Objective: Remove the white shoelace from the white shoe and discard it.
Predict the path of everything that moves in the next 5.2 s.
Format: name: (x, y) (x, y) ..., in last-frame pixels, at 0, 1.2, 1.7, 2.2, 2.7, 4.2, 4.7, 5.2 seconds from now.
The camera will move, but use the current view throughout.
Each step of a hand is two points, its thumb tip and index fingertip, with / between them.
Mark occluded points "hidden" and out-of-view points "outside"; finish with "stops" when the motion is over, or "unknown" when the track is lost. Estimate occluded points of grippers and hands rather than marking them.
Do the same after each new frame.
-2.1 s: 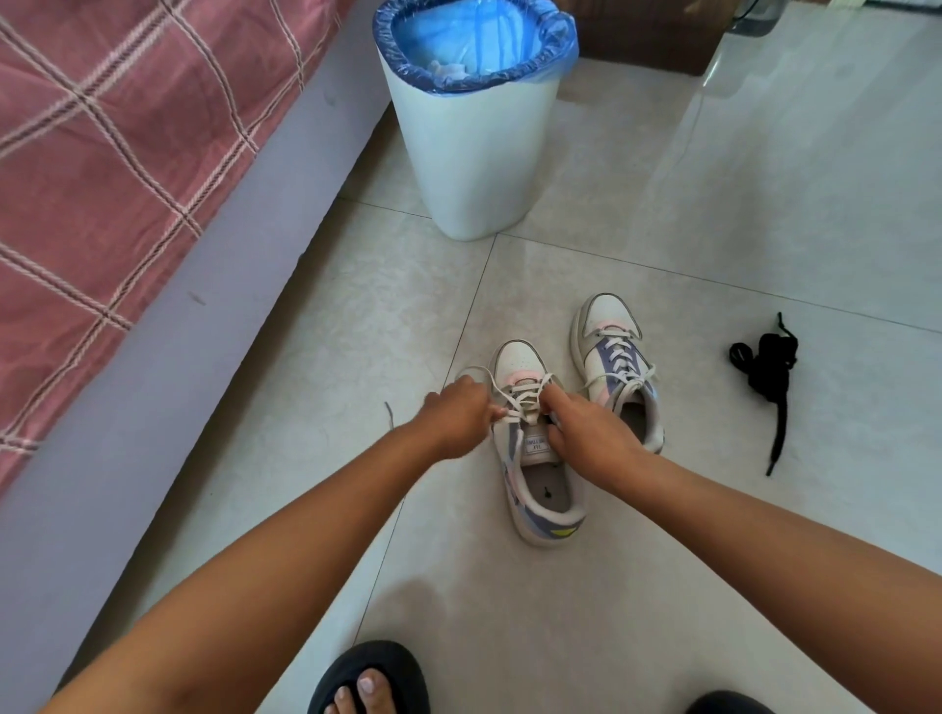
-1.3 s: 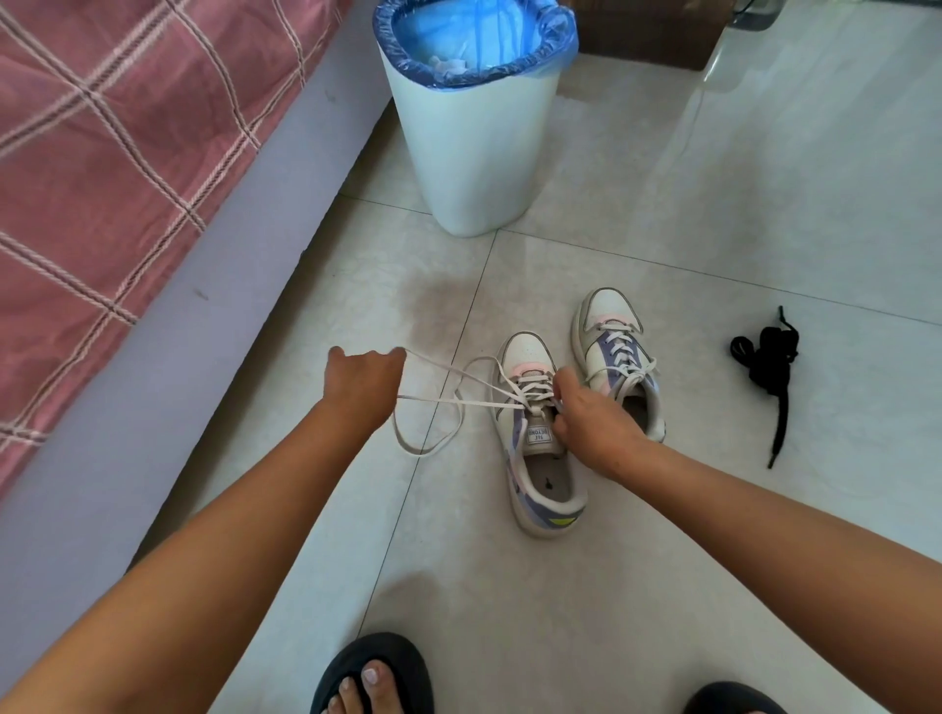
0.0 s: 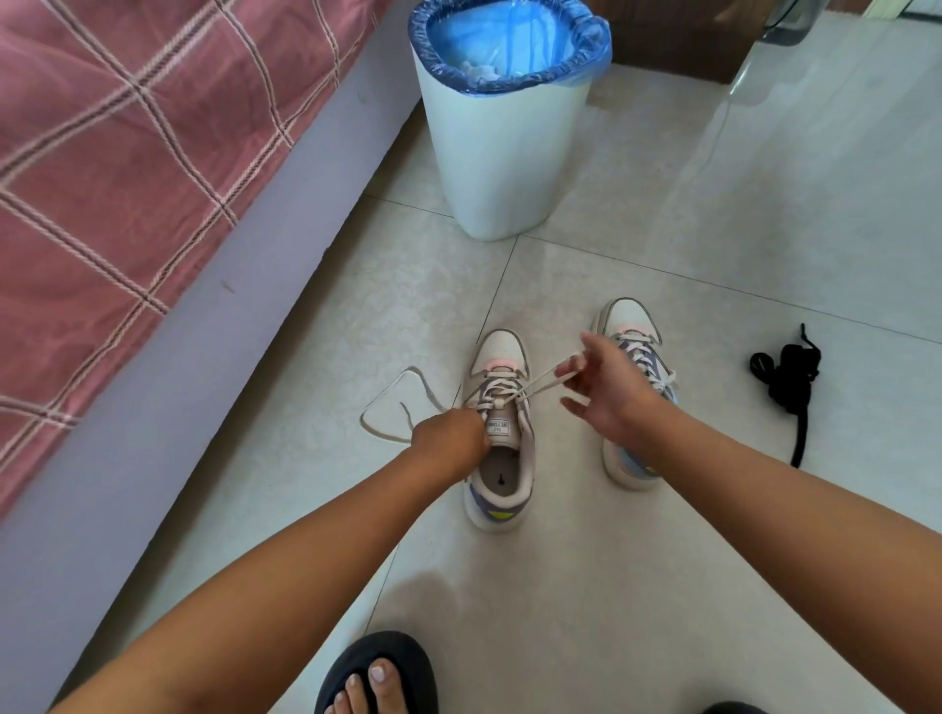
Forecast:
white and purple sneaker: (499, 431) (503, 433) (553, 441) (548, 445) (524, 450) (485, 394) (484, 399) (496, 411)
white shoelace: (512, 392) (504, 388) (470, 399) (475, 403) (504, 399) (532, 377) (528, 362) (486, 341)
left hand: (479, 422)/(471, 424) (468, 379)/(472, 364) (357, 390)/(354, 382) (428, 399)/(404, 391) (502, 456)/(485, 449) (490, 413)/(468, 392) (488, 412)/(464, 393) (514, 417)/(489, 388)
right hand: (576, 338)/(580, 368) (526, 424)/(531, 405) (573, 412)/(585, 400) (562, 428)/(572, 410) (523, 412)/(534, 418) (595, 298)/(601, 315) (607, 231)/(618, 243) (450, 103)/(485, 125)

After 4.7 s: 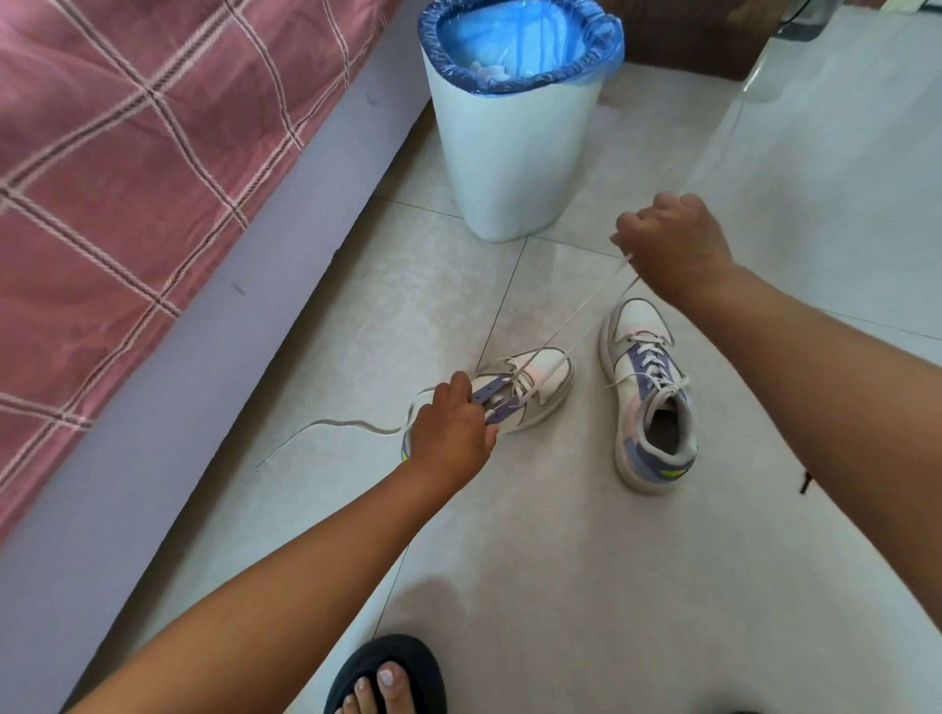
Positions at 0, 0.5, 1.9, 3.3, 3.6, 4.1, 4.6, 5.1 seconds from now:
white and purple sneaker: (493, 402) (505, 415) (520, 438) (520, 446) (525, 447) (527, 449) (534, 470) (554, 466)
white shoelace: (537, 365) (496, 343) (487, 397) (534, 436) (532, 454) (532, 417) (504, 423) (483, 415)
left hand: (497, 415)/(472, 395) (523, 420)/(498, 391) (480, 419)/(468, 403) (479, 368)/(490, 372) (519, 388)/(510, 392) (505, 375)/(511, 365) (458, 378)/(446, 373) (323, 402)/(332, 385)
right hand: (619, 232)/(629, 244) (460, 104)/(495, 126) (560, 409)/(556, 394) (527, 539)/(552, 534) (545, 495)/(536, 479) (546, 424)/(558, 409) (547, 426)/(557, 416) (558, 418)/(572, 407)

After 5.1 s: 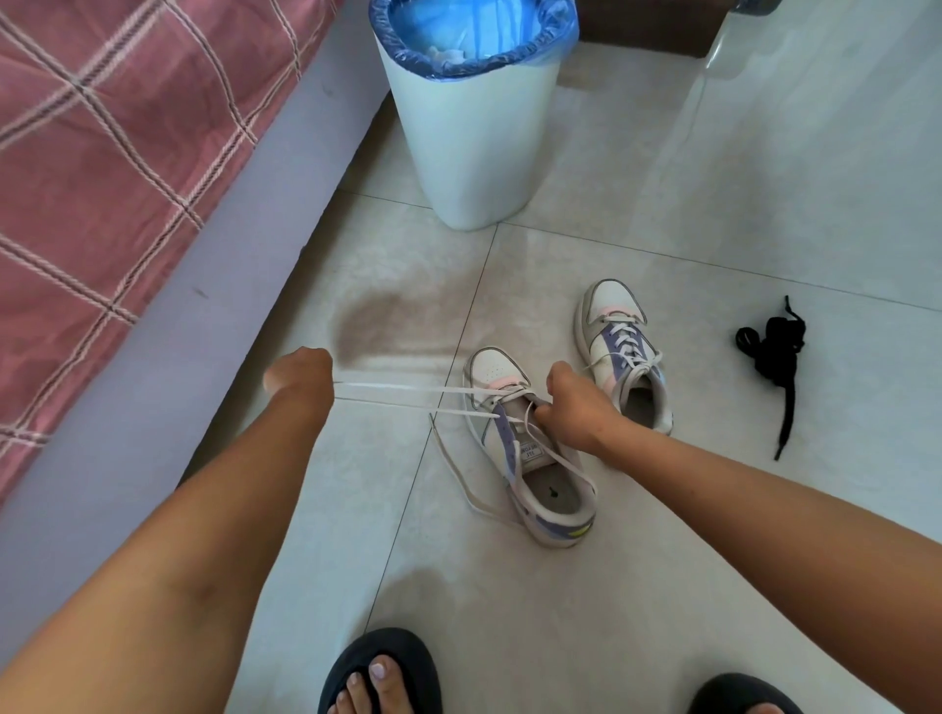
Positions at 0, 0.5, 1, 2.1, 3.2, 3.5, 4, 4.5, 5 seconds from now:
white and purple sneaker: (527, 449) (531, 445) (527, 447) (510, 447) (517, 442) (516, 444) (514, 443) (515, 442) (507, 440)
white shoelace: (464, 405) (458, 384) (455, 385) (456, 374) (471, 368) (507, 382) (509, 387) (510, 379) (521, 346)
left hand: (300, 402)/(309, 385) (316, 349)/(343, 356) (304, 379)/(313, 368) (483, 442)/(473, 413) (481, 444)/(469, 403) (479, 445)/(468, 412) (477, 445)/(467, 405) stops
right hand: (536, 402)/(549, 391) (543, 400)/(553, 395) (543, 398)/(553, 394) (528, 381)/(541, 381) (535, 374)/(551, 410) (585, 305)/(585, 320) (541, 403)/(543, 409) (549, 359)/(549, 366) (652, 187)/(635, 160)

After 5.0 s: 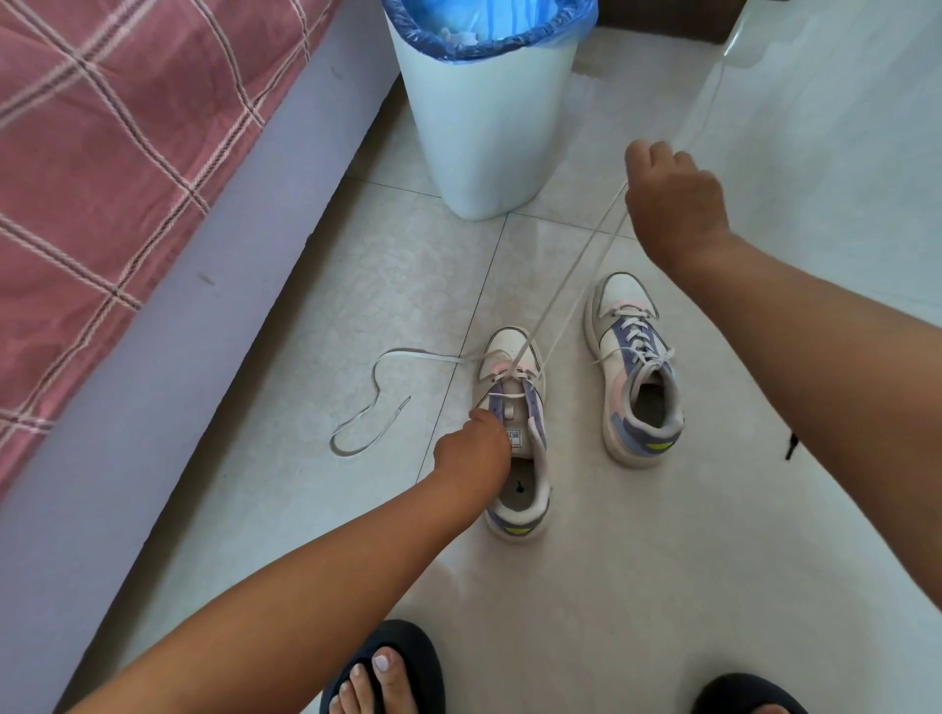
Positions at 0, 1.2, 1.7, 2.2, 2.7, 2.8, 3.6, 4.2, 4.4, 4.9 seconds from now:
white and purple sneaker: (515, 434) (512, 425) (514, 423) (513, 440) (511, 454) (511, 454) (509, 452) (518, 441) (514, 487) (520, 494)
white shoelace: (530, 339) (522, 363) (499, 425) (517, 459) (489, 530) (513, 540) (552, 480) (532, 454) (464, 391) (456, 327)
left hand: (478, 439)/(468, 399) (498, 358)/(476, 357) (508, 376)/(493, 375) (480, 378)/(483, 399) (497, 446)/(509, 475) (495, 434)/(512, 464) (500, 370)/(490, 363) (483, 355)/(482, 350) (413, 275)/(407, 273) (402, 246)/(396, 230)
right hand: (670, 177)/(652, 148) (547, 330)/(551, 343) (507, 567)/(493, 557) (509, 587)/(512, 583) (543, 706)/outside (578, 674)/(553, 702) (557, 470)/(562, 451) (548, 441)/(553, 437) (547, 482)/(554, 478) (552, 486)/(562, 490)

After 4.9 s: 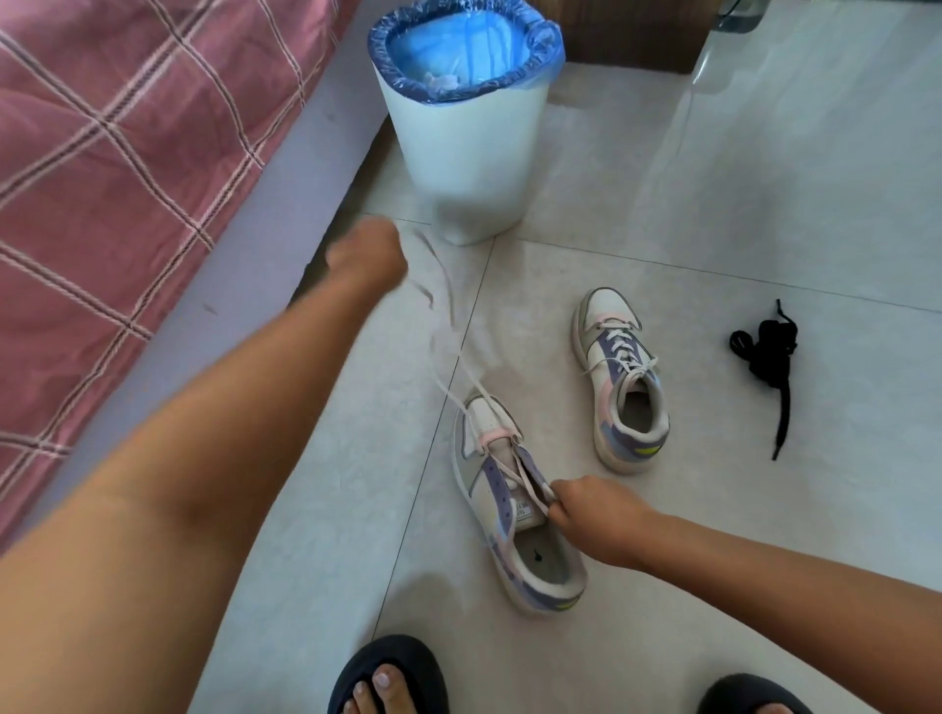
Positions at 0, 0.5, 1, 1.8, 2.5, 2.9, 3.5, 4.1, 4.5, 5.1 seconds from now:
white and purple sneaker: (515, 504) (519, 498) (565, 491) (563, 488) (608, 501) (566, 499) (555, 460) stops
white shoelace: (449, 346) (445, 330) (445, 407) (428, 396) (388, 397) (414, 398) (511, 368) (564, 269) (545, 162) (471, 148)
white trash bin with blue liner: (465, 122) (465, 122) (465, 122) (465, 122) (465, 122) (465, 122) (465, 122) (465, 122) (477, 115) (505, 128)
left hand: (394, 271)/(389, 256) (475, 375)/(493, 379) (386, 328)/(383, 328) (509, 446)/(498, 430) (321, 389)/(310, 382) (409, 431)/(419, 366) (514, 372)/(519, 354) (527, 246)/(546, 230) (447, 67)/(431, 100) (463, 164)/(443, 152)
right hand: (546, 495)/(556, 499) (548, 486)/(562, 494) (600, 475)/(611, 485) (590, 466)/(606, 482) (639, 472)/(661, 490) (597, 488)/(621, 504) (465, 407)/(460, 381) (559, 220)/(572, 230) (526, 141)/(527, 130) (517, 150)/(518, 161)

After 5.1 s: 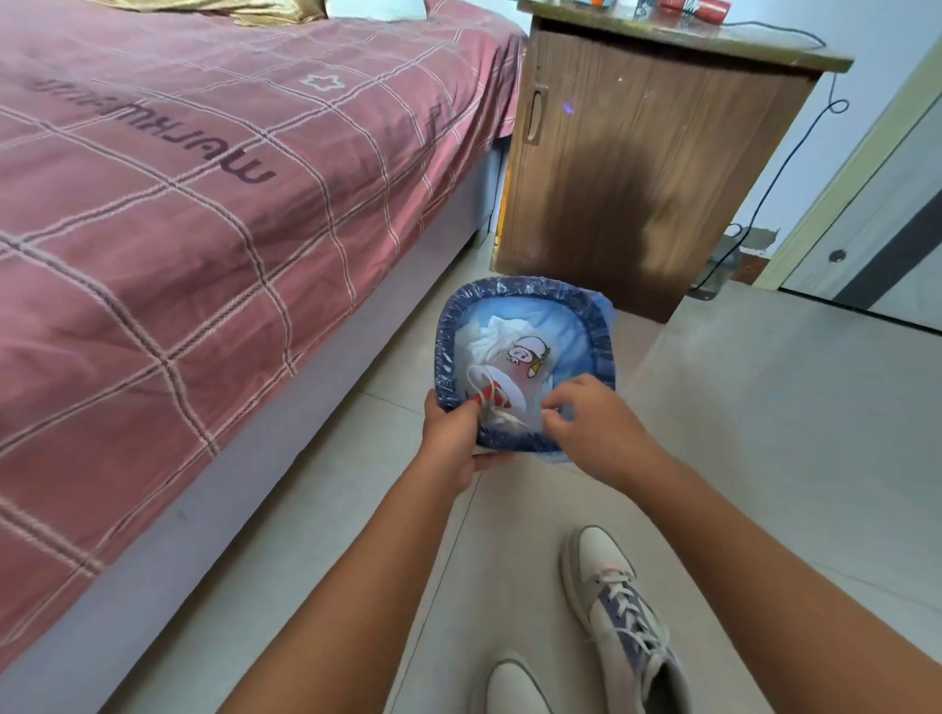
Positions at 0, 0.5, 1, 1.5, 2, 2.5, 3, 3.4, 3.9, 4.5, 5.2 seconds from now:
white and purple sneaker: (515, 692) (515, 692) outside (495, 661) stops
white and purple sneaker: (626, 626) (629, 637) (629, 656) outside outside outside outside outside outside outside outside
white shoelace: (630, 612) (630, 612) (630, 612) (630, 612) (634, 669) (641, 669) (650, 674) (665, 671) (658, 679) (680, 573) (671, 649)
white trash bin with blue liner: (524, 367) (495, 333) (495, 352) stops
left hand: (487, 402)/(468, 383) (473, 351)/(463, 367) outside (536, 659)/(573, 620) (625, 686)/(623, 660) outside/(641, 703) (646, 711)/(648, 708) (634, 704)/(634, 696) (639, 701)/outside (653, 454)/(669, 465) (657, 693)/(664, 662)
right hand: (544, 411)/(542, 415) (641, 623)/(627, 590) (665, 680)/(662, 639) outside/(637, 681) (661, 670)/(659, 681) (669, 711)/(656, 692) (648, 697)/(656, 696) (767, 600)/(779, 612) (717, 647)/(711, 607) outside/(686, 671) (681, 693)/(693, 650)

